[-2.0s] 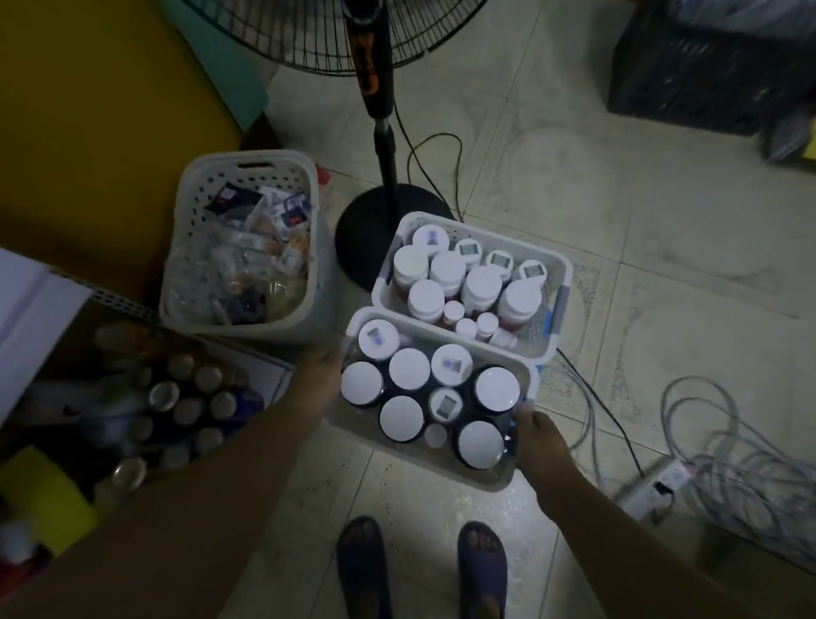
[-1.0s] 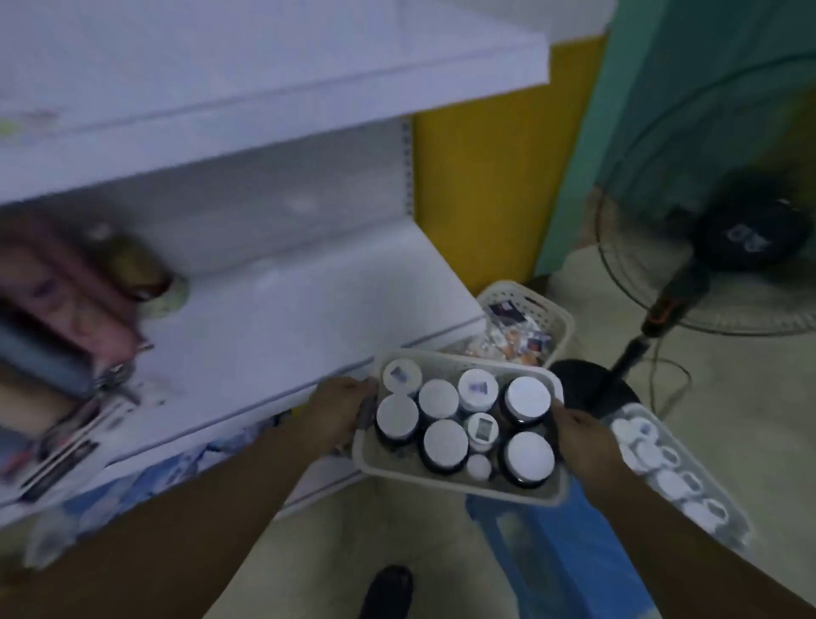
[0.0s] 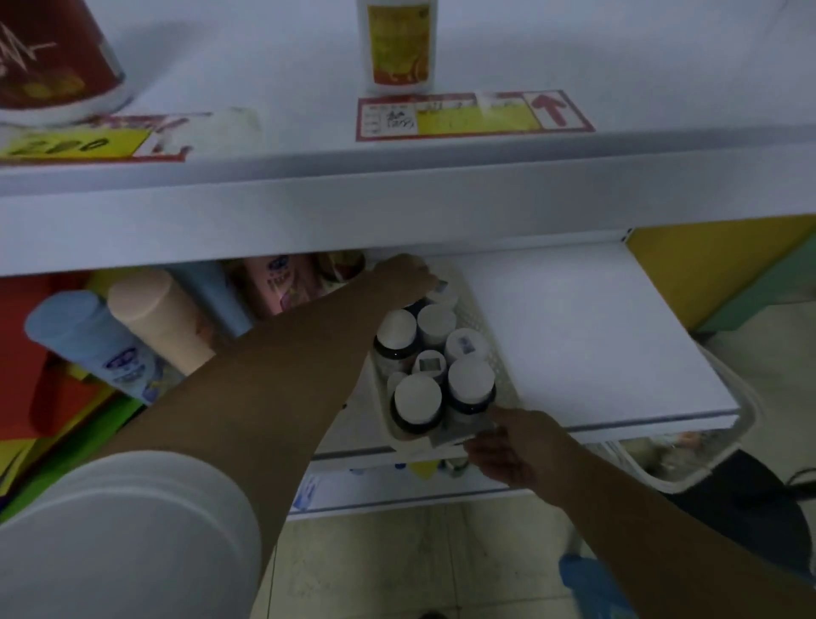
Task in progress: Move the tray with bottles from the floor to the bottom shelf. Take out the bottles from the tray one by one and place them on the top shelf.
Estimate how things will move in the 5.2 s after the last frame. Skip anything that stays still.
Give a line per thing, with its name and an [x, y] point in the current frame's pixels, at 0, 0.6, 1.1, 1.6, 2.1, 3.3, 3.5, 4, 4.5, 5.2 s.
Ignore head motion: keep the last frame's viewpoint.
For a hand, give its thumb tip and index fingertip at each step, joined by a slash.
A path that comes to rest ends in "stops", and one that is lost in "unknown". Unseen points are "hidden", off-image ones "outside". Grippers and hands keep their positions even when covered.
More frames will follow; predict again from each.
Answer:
white tray of dark and white bottles: [436, 364] [446, 377] [485, 349] stops
white tray of white-capped bottles: outside outside outside outside outside [672, 451] [626, 409] [558, 351] [551, 319] [551, 319]
white bottle with red label: outside outside outside outside outside outside outside outside outside [521, 362]
white bottle with orange and green label: outside outside outside outside outside outside outside outside outside [541, 366]
left hand: [432, 283]/[417, 285] [458, 291]/[445, 259] [804, 473]/[801, 411] outside outside [699, 395]/[615, 317] [653, 345]/[584, 279] [585, 294]/[545, 263] [571, 313]/[573, 286] [602, 372]/[579, 337]
right hand: [481, 404]/[474, 435] [506, 402]/[510, 446] outside outside outside [787, 535]/[793, 562] [693, 475]/[708, 505] [587, 378]/[581, 400] [638, 386]/[649, 417] [616, 359]/[607, 342]

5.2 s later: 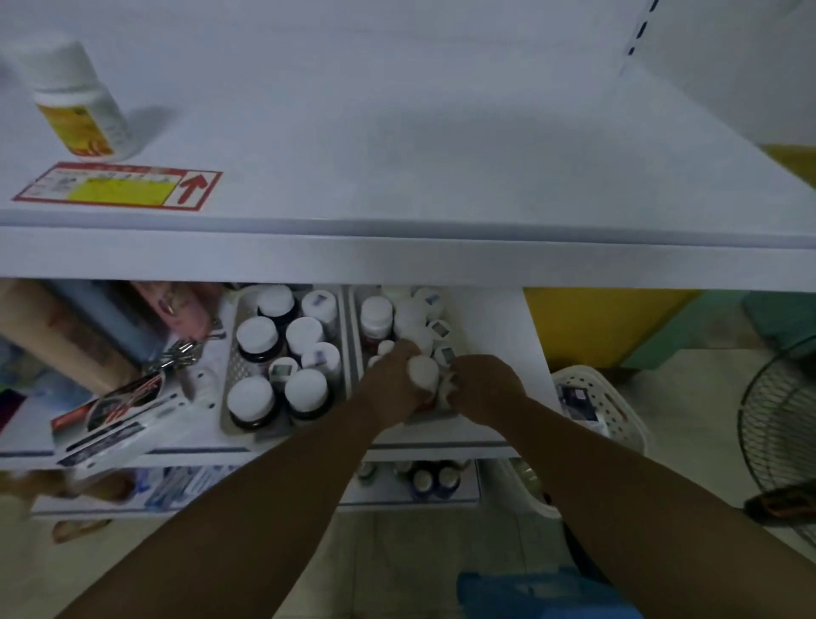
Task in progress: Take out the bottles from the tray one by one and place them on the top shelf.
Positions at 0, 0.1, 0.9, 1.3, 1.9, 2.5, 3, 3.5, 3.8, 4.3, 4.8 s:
white bottle with red label: [422, 380] [416, 376] [279, 387] outside hidden hidden outside outside stops
white bottle with orange and green label: [449, 385] [445, 376] [379, 344] [264, 279] [117, 149] outside outside outside outside outside outside
left hand: [432, 395]/[422, 362] [429, 387]/[421, 356] [185, 397]/[244, 318] unknown
right hand: [449, 385]/[451, 368] [455, 376]/[457, 351] [279, 420]/[321, 368] outside unknown

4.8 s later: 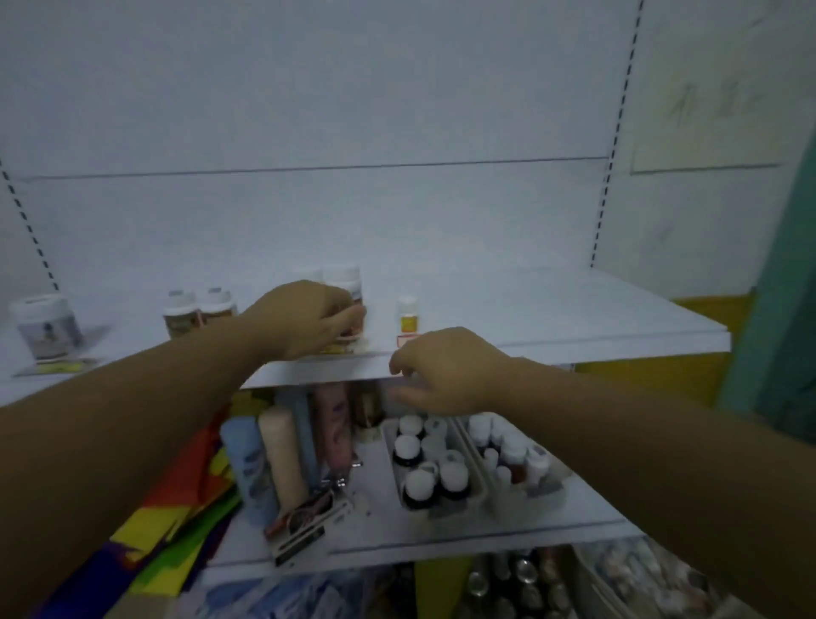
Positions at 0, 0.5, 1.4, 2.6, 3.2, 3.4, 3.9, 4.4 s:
dark bottle with pink label: [420, 489] [420, 489] [422, 460] outside outside outside outside outside
dark bottle with pink label: [454, 481] [454, 481] [467, 459] [59, 355] outside outside outside outside
left hand: [361, 307]/[350, 321] [424, 463]/[418, 456] [435, 448]/[425, 432] outside outside outside outside outside
right hand: [387, 386]/[391, 364] [482, 464]/[489, 465] [460, 456]/[474, 444] outside/[48, 307] outside outside outside outside

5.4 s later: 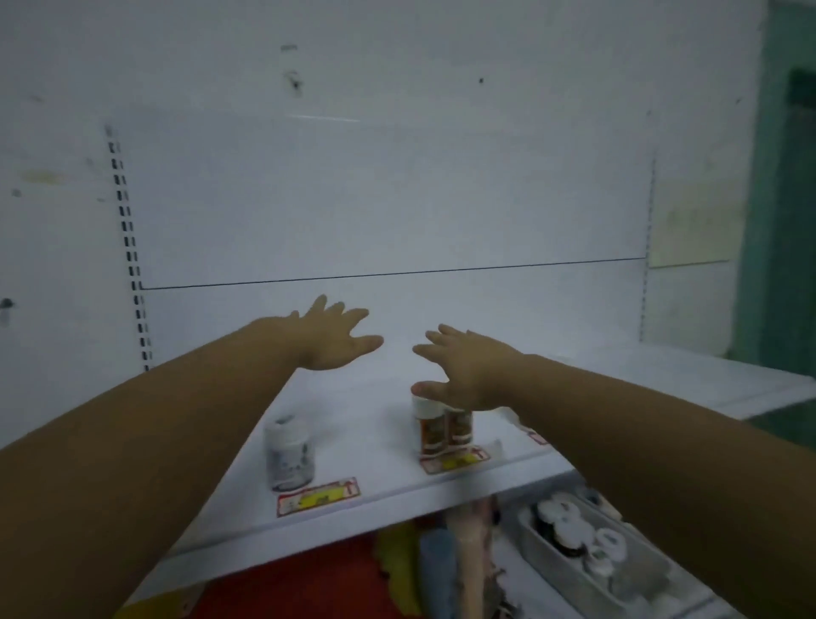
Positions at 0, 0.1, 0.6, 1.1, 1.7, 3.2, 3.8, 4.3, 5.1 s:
white bottle with orange and green label: [599, 564] [599, 564] [599, 564] [599, 564] [605, 561] [782, 534] [695, 435] [452, 315] [421, 388]
white bottle with gray printed label: [611, 546] [611, 546] [611, 546] [611, 546] [617, 539] outside [704, 424] [587, 337] [513, 319]
left hand: [381, 336]/[364, 307] [441, 342]/[420, 313] [740, 400]/[703, 366] [682, 494]/[674, 478] [619, 559]/[599, 548] [771, 491]/[733, 475] [696, 394]/[658, 379] [454, 287]/[437, 276] [421, 385]/[424, 376]
right hand: [411, 382]/[412, 339] [482, 391]/[479, 342] [775, 466]/[754, 412] [761, 521]/[752, 490] [633, 552]/[607, 523] [808, 474]/[742, 470] [715, 389]/[638, 386] [579, 292]/[554, 301] [504, 281]/[490, 292]

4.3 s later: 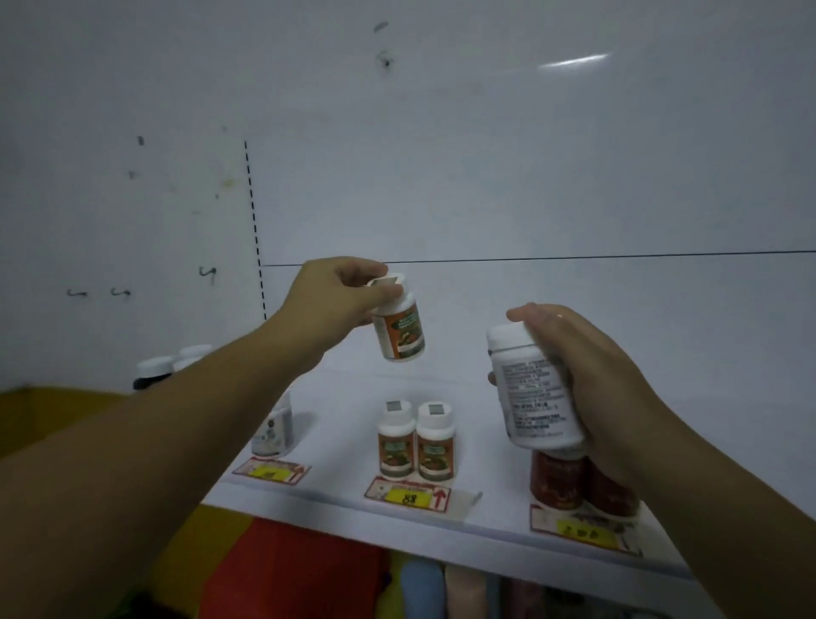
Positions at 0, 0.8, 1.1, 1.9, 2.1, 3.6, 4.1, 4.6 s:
white bottle with orange and green label: [396, 318] [410, 396] stops
white bottle with gray printed label: [535, 387] [441, 335] [425, 320] [305, 414] [301, 421] hidden hidden hidden
left hand: [396, 283]/[390, 268] [413, 393]/[424, 383] [416, 384]/[428, 379] [275, 366]/[291, 354] [283, 364]/[299, 351] outside outside outside
right hand: [527, 309]/[500, 318] [435, 281]/[439, 293] [415, 274]/[425, 271] [299, 397]/[303, 375] [297, 407]/[299, 388] outside outside outside

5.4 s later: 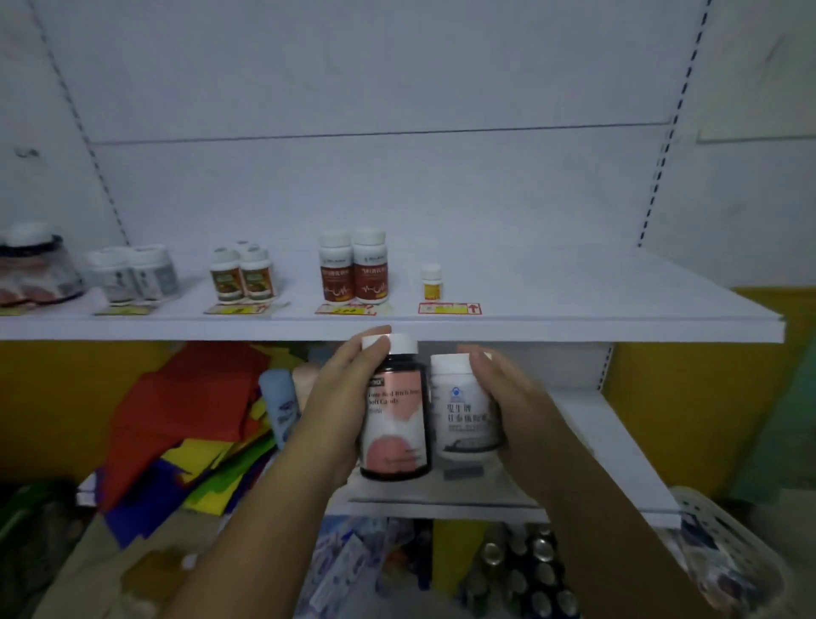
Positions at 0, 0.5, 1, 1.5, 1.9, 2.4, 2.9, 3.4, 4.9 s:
dark bottle with pink label: [394, 407] [212, 402] [3, 375] [14, 295] [17, 194] [56, 208] [81, 253] [88, 255] hidden
white bottle with gray printed label: [464, 403] [300, 393] [114, 363] [94, 294] [74, 198] [59, 194] [115, 223] [134, 251] hidden
left hand: [386, 340]/[398, 327] [210, 322]/[242, 309] [7, 306]/[50, 294] [10, 244]/[58, 238] [6, 148]/[23, 141] [60, 178]/[68, 174] [78, 229]/[85, 226] [91, 229]/[101, 222] [388, 399]/[397, 397]
right hand: [468, 352]/[446, 355] [293, 337]/[279, 327] [74, 306]/[100, 305] [56, 255]/[91, 248] [17, 151]/[48, 157] [7, 159]/[53, 157] [96, 205]/[105, 190] [126, 247]/[131, 237] [439, 454]/[459, 424]

